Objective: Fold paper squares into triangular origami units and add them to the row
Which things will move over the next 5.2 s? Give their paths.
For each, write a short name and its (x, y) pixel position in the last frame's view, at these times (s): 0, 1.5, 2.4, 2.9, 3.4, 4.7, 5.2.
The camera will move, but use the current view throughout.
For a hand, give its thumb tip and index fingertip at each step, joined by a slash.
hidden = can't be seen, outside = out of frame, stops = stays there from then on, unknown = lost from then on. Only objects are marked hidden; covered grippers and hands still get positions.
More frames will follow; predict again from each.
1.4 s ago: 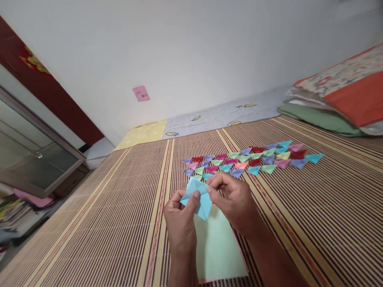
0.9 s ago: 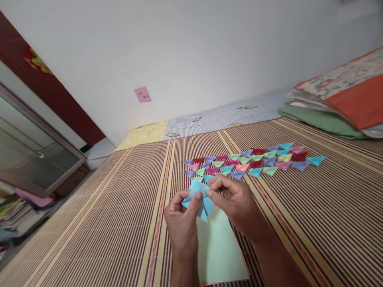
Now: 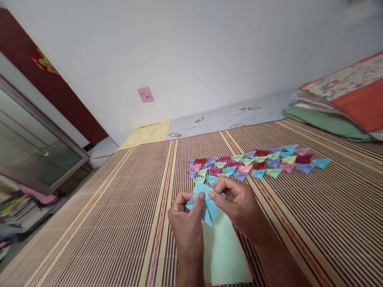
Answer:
light blue origami paper: (204, 203) (213, 208) (212, 211) (218, 215) (216, 199) (217, 193) (216, 201)
left hand: (203, 192)/(197, 203) (207, 192)/(206, 196) (202, 192)/(200, 202) (209, 195)/(208, 205) (213, 195)/(208, 199) (202, 191)/(206, 195) (204, 193)/(207, 194)
right hand: (211, 192)/(220, 201) (209, 191)/(215, 203) (213, 191)/(225, 204) (211, 199)/(218, 205) (213, 188)/(219, 197) (218, 184)/(220, 193) (212, 191)/(217, 200)

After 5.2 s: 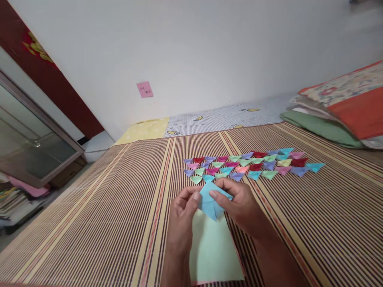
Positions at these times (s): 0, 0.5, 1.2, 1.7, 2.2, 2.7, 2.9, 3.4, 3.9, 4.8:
light blue origami paper: (212, 201) (206, 209) (203, 204) (207, 199) (212, 202) (199, 188) (196, 185) (211, 187) (207, 196) (200, 193)
left hand: (201, 192)/(204, 194) (197, 193)/(197, 200) (192, 189)/(190, 193) (197, 192)/(193, 196) (203, 196)/(200, 201) (187, 188)/(184, 191) (185, 187)/(181, 190) (209, 195)/(202, 199) (204, 195)/(200, 203) (199, 194)/(196, 194)
right hand: (209, 191)/(214, 199) (202, 199)/(210, 208) (206, 195)/(209, 193) (204, 193)/(203, 201) (208, 188)/(213, 197) (214, 179)/(211, 177) (196, 191)/(197, 183) (210, 190)/(210, 192) (209, 197)/(219, 204) (209, 191)/(209, 193)

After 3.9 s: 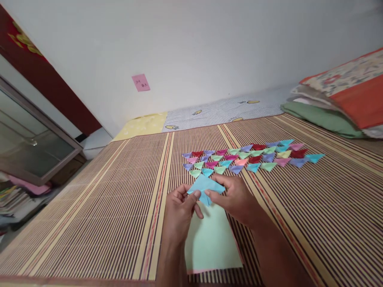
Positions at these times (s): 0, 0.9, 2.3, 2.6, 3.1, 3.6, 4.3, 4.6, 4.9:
light blue origami paper: (205, 189) (198, 186) (191, 180) (190, 179) (189, 183) (188, 184) (189, 184) (192, 186) (196, 188)
left hand: (202, 189)/(199, 196) (197, 187)/(194, 187) (191, 187)/(192, 187) (190, 185)/(190, 186) (188, 184)/(183, 188) (188, 184)/(183, 188) (188, 183)/(183, 189) (194, 185)/(188, 191) (199, 185)/(191, 188)
right hand: (208, 190)/(217, 196) (207, 184)/(208, 186) (200, 182)/(201, 188) (199, 182)/(202, 191) (199, 183)/(203, 192) (199, 183)/(203, 194) (197, 184)/(203, 191) (197, 182)/(195, 183) (200, 179)/(200, 186)

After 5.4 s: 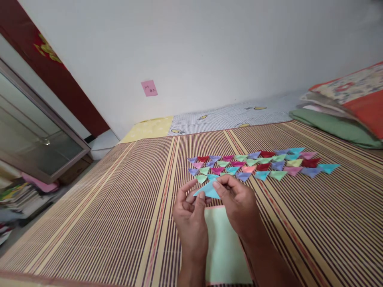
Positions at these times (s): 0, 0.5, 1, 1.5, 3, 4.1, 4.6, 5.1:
light blue origami paper: (209, 190) (208, 198) (204, 191) (201, 192) (219, 200) (210, 192) (210, 193) (205, 193)
left hand: (204, 189)/(195, 181) (218, 198)/(212, 200) (207, 193)/(204, 199) (204, 191)/(202, 196) (212, 192)/(212, 202) (205, 190)/(203, 194) (206, 192)/(201, 189) (205, 188)/(207, 188)
right hand: (213, 182)/(214, 189) (213, 190)/(214, 198) (205, 195)/(211, 197) (209, 187)/(210, 192) (217, 180)/(227, 198) (214, 189)/(214, 196) (214, 189)/(214, 194) (213, 192)/(205, 194)

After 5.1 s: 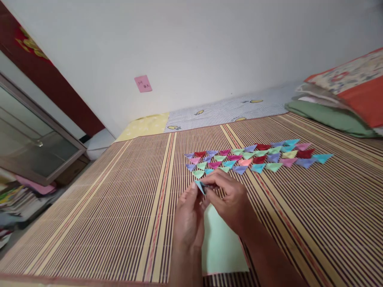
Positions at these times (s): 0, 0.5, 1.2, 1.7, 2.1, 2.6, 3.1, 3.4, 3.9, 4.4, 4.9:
light blue origami paper: (200, 187) (201, 189) (204, 194) (197, 188) (199, 187) (198, 188) (200, 188) (204, 190) (208, 193) (209, 198) (197, 190)
left hand: (200, 182)/(203, 182) (197, 180)/(202, 183) (200, 182)/(202, 187) (190, 178)/(195, 177) (199, 181)/(198, 177) (198, 181)/(197, 180) (196, 183)/(192, 187) (200, 185)/(197, 189) (203, 186)/(201, 188) (204, 186)/(204, 193) (191, 183)/(190, 187)
right hand: (209, 186)/(201, 189) (207, 187)/(195, 184) (201, 183)/(199, 186) (207, 179)/(210, 188) (203, 182)/(207, 190) (202, 183)/(206, 183) (206, 181)/(205, 178) (206, 182)/(202, 183) (205, 182)/(206, 185) (205, 184)/(204, 186) (199, 188)/(207, 197)

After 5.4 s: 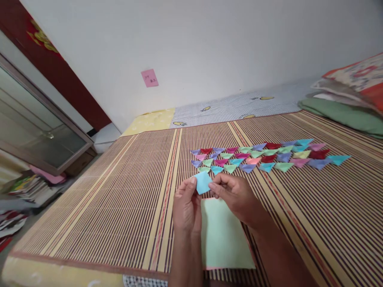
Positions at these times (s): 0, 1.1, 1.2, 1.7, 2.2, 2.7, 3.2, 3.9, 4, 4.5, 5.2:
light blue origami paper: (202, 183) (213, 197) (213, 195) (212, 187) (221, 192) (219, 191) (205, 182) (202, 183) (202, 182) (203, 184) (209, 186)
left hand: (197, 177)/(196, 182) (208, 180)/(207, 189) (205, 178)/(203, 181) (210, 182)/(207, 183) (215, 188)/(215, 188) (220, 200)/(217, 189) (199, 185)/(199, 184) (201, 183)/(197, 175) (198, 181)/(192, 173) (195, 181)/(201, 185) (208, 189)/(213, 192)
right hand: (209, 184)/(214, 193) (211, 186)/(214, 193) (211, 183)/(214, 189) (211, 177)/(213, 184) (216, 176)/(218, 184) (214, 175)/(216, 183) (215, 183)/(211, 178) (211, 180)/(211, 187) (211, 179)/(212, 185) (210, 180)/(210, 184) (211, 179)/(212, 180)

